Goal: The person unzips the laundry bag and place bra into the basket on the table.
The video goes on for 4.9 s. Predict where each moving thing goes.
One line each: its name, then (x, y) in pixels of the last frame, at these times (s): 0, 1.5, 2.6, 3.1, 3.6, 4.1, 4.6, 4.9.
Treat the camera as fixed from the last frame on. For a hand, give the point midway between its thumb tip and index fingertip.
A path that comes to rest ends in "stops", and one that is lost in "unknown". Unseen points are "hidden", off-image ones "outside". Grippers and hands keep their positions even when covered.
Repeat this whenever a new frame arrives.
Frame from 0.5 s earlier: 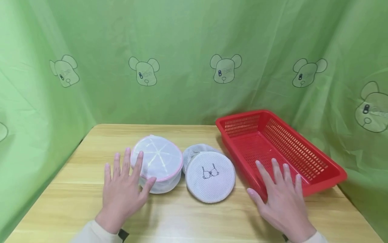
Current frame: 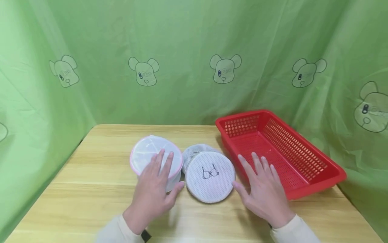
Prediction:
white mesh laundry bag with bra print: (209, 173) (206, 174) (208, 166) (213, 166) (211, 174) (211, 173) (204, 168) (204, 165)
left hand: (188, 167) (205, 184) (206, 178) (211, 189) (198, 162) (202, 171) stops
right hand: (245, 168) (224, 156) (232, 168) (241, 161) (239, 160) (243, 153) (224, 182) (211, 191)

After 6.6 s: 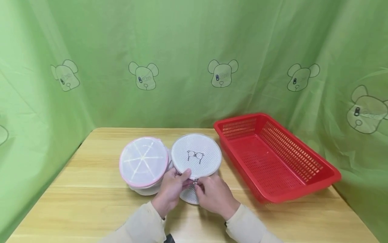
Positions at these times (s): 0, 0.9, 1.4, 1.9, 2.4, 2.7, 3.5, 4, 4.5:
white mesh laundry bag with bra print: (196, 164) (194, 166) (194, 166) (193, 167) (192, 168) (192, 170) (192, 171) stops
left hand: (199, 168) (200, 170) (198, 170) (196, 170) (193, 170) (193, 169) (191, 168) stops
right hand: (207, 187) (214, 187) (215, 188) (216, 188) (220, 186) (223, 186) (226, 184) (229, 183) (232, 182)

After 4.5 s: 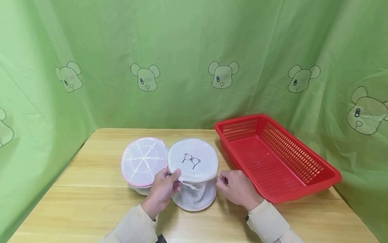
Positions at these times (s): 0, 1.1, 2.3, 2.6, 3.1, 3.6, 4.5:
left hand: (190, 169) (191, 172) (209, 181) (208, 181) (205, 179) (198, 177) (194, 174)
right hand: (232, 182) (225, 186) (219, 191) (221, 191) (222, 190) stops

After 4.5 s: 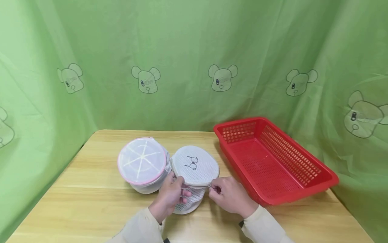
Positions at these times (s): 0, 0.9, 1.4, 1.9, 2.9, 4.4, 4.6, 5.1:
left hand: (193, 175) (191, 176) (190, 177) (189, 177) (188, 178) (188, 179) (188, 180) (185, 178)
right hand: (224, 191) (227, 190) (228, 189) (229, 188) (231, 185) (232, 181) stops

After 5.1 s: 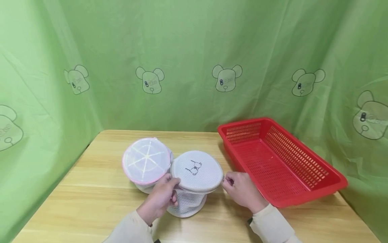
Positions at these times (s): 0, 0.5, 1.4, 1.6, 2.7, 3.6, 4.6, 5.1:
left hand: (189, 179) (192, 173) (206, 182) (205, 185) (202, 185) (198, 187) (195, 191) (194, 189)
right hand: (237, 183) (233, 187) (227, 192) (227, 191) (232, 189) (234, 188) (233, 185) (234, 182)

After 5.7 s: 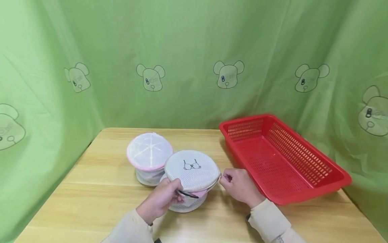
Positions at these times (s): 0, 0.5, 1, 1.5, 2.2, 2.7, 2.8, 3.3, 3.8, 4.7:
white mesh laundry bag with bra print: (192, 179) (191, 178) (191, 179) (191, 179) (194, 178) (198, 176) (200, 175) (203, 172) (199, 173) (197, 170)
left hand: (194, 189) (194, 189) (195, 190) (195, 190) (187, 171) (194, 172) (194, 171) (196, 166) (209, 175) (205, 176)
right hand: (235, 180) (234, 178) (235, 177) (233, 175) (234, 176) (235, 176) (236, 176) (228, 186) (219, 193) (224, 192)

